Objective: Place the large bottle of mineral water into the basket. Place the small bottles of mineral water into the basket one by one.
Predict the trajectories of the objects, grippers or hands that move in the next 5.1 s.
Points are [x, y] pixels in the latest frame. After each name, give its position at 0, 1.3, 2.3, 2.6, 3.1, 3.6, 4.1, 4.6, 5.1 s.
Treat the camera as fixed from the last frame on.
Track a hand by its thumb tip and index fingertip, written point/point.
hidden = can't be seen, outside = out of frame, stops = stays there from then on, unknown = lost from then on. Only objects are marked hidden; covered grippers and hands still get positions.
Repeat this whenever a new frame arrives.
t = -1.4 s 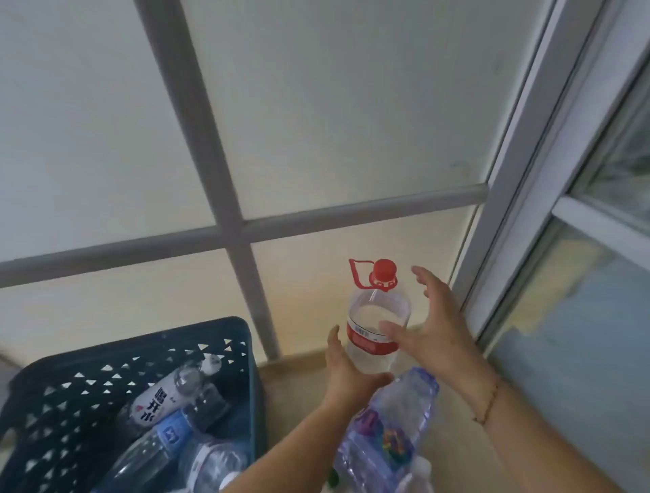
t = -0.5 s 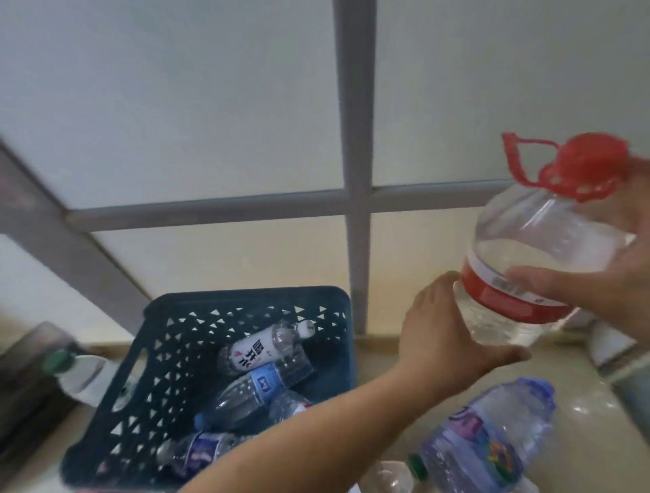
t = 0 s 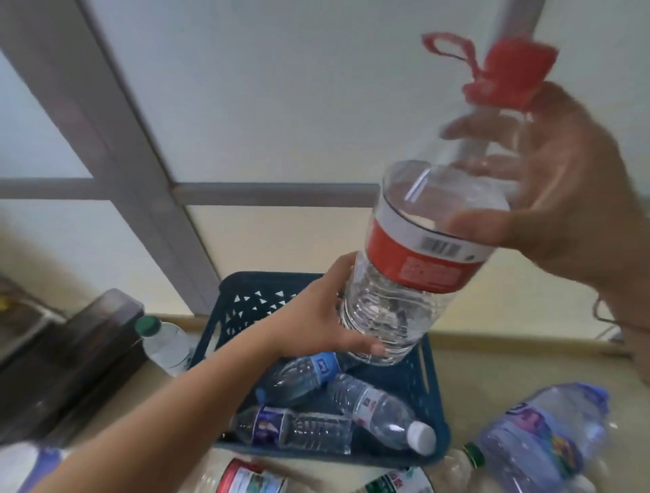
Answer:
large water bottle with red cap and handle: [432, 229] outside hidden hidden hidden hidden hidden hidden hidden
small bottle with white label and black characters: [323, 329] [323, 329] [323, 329] [323, 329] [323, 329] [323, 329] [299, 327] [274, 324] [249, 316]
small bottle with blue cap and blue label: [305, 374] [305, 374] [305, 374] [305, 374] [316, 366] [301, 362] [303, 367] [361, 327] [359, 326]
small bottle with white cap and white-red label: [378, 412] [378, 412] [378, 412] [378, 412] [368, 404] [358, 402] stops
left hand: [386, 345]/[373, 253] outside [489, 423]/[491, 375] [303, 384]/[307, 348] [285, 402]/[289, 370] [291, 366]/[298, 332] [365, 333]/[381, 312] [291, 296]/[293, 290] [251, 296]/[244, 290]
right hand: [444, 271]/[459, 134] outside [581, 424]/[569, 381] [367, 435]/[373, 399] [369, 433]/[370, 380] [288, 373]/[287, 336] [301, 376]/[296, 348] [344, 324]/[352, 298] [237, 341]/[253, 296]

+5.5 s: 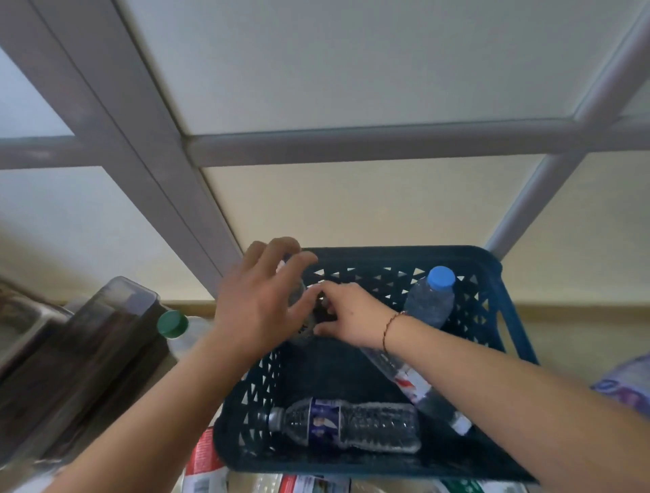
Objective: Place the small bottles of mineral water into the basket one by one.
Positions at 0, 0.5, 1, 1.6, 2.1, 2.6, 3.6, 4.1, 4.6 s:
small bottle with white label and black characters: [298, 305] [287, 292] stops
small bottle with white cap and dark purple label: [345, 424] [353, 425] [349, 426] [358, 404] [328, 382] [285, 337] stops
small bottle with white cap and white-red label: [416, 386] [412, 368] [399, 354] [399, 354] [399, 354] [399, 354] [403, 383] [393, 380] [365, 384]
left hand: [315, 283]/[311, 258] [348, 448]/[347, 403] [314, 446]/[315, 401] [370, 448]/[375, 377] [342, 398]/[335, 337] [284, 332]/[290, 298] [373, 379]/[387, 344] [383, 417]/[388, 357] [379, 401]/[379, 356]
right hand: [312, 330]/[312, 298] [430, 411]/[414, 371] [364, 430]/[349, 398] [367, 434]/[338, 399] [327, 423]/[324, 398] [285, 377]/[302, 339] [432, 394]/[414, 312] [396, 398]/[382, 349] [362, 433]/[349, 371]

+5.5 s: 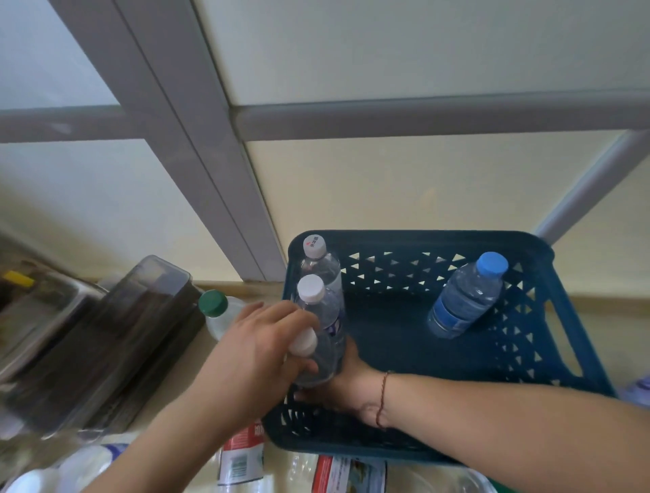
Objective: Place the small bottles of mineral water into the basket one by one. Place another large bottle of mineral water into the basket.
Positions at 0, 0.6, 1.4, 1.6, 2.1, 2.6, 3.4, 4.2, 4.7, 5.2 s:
small bottle with blue cap and blue label: [466, 297] [466, 297] [418, 281] [366, 276] [367, 281] stops
small bottle with red cap and red barcode label: [242, 452] [242, 452] [242, 452] [242, 452] [242, 452] [242, 452] [242, 452] [242, 452] [215, 461] outside
left hand: [311, 377]/[317, 337] [355, 350]/[340, 320] [423, 289]/[413, 257] [372, 282]/[363, 231] [378, 277]/[375, 232] [343, 291]/[337, 259] [330, 312]/[321, 276] [210, 385]/[184, 354] outside/[175, 479] outside
right hand: [288, 397]/[327, 331] [470, 264]/[467, 246] [407, 273]/[414, 251] [348, 268]/[354, 238] [357, 300]/[364, 247] [373, 324]/[397, 298] [342, 358]/[330, 359] [363, 390]/[347, 365] outside outside

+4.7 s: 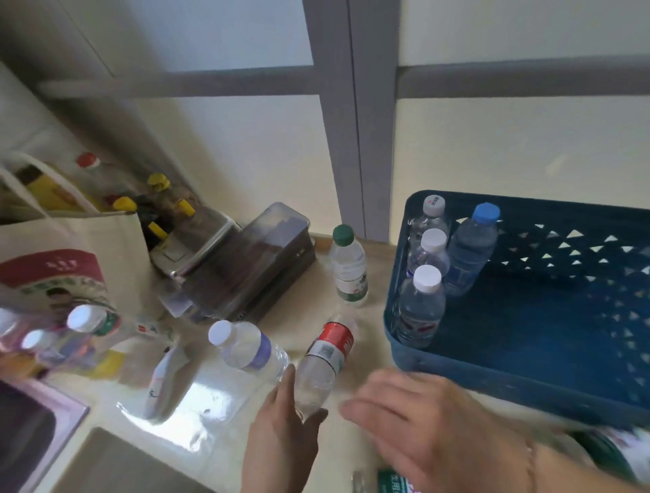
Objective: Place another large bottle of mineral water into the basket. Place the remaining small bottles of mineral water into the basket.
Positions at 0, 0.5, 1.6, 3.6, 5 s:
small bottle with red cap and red barcode label: [323, 366] [399, 340] [496, 278] [488, 271] [488, 271]
left hand: [324, 423]/[296, 368] [326, 310]/[332, 264] outside unknown
right hand: [377, 430]/[340, 400] [386, 428]/[393, 286] [523, 298]/[536, 236] unknown

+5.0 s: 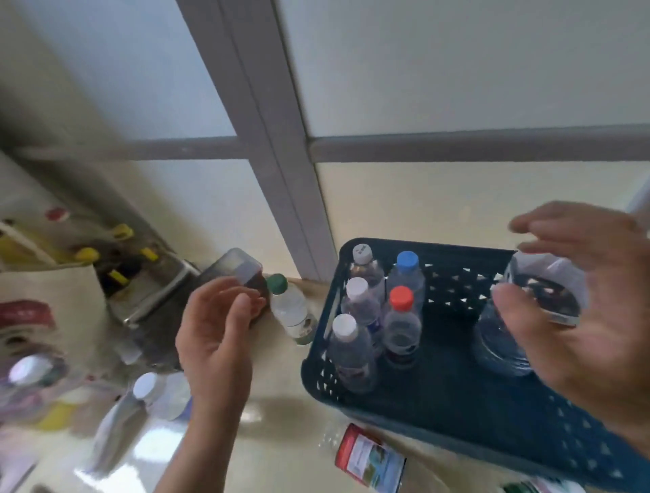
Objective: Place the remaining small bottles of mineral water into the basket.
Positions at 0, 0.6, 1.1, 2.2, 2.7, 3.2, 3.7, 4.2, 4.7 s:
small bottle with white cap and white-red label: [351, 354] [351, 354] [351, 354] [351, 354] [351, 354] [351, 354] [376, 361] [463, 326] [472, 333]
small bottle with green cap and pale label: [291, 309] [286, 308] [304, 191] [528, 354] [446, 293] [442, 303] [452, 282] stops
left hand: [258, 301]/[253, 285] [312, 328]/[294, 304] [334, 251]/[300, 196] [531, 376]/[525, 321] [454, 285]/[434, 273] [378, 339]/[362, 304] [396, 355]/[380, 334] [478, 306]/[450, 301] [454, 341]/[450, 291]
right hand: [491, 273]/[519, 221] [277, 297]/[267, 278] [290, 155]/[273, 102] [537, 332]/[526, 291] [451, 278]/[440, 249] [450, 289]/[438, 254] [450, 284]/[438, 246] [435, 342]/[444, 294] [457, 351]/[464, 291]

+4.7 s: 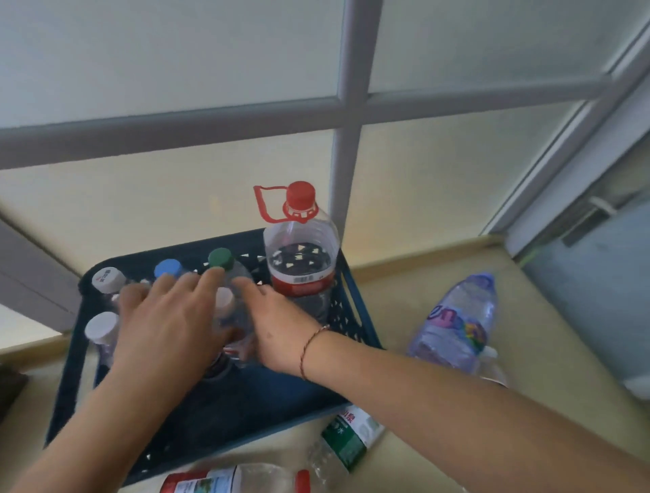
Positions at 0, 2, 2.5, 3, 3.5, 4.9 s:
small bottle with white cap and white-red label: [233, 325] [145, 362] [145, 362] [145, 362] [145, 362] hidden
large purple-tinted bottle with blue cap and handle: [454, 327] hidden [114, 420] [135, 398] [144, 427] [144, 427]
small bottle with red cap and landscape label: [234, 481] [234, 481] [234, 481] [234, 481] [234, 481] [217, 364]

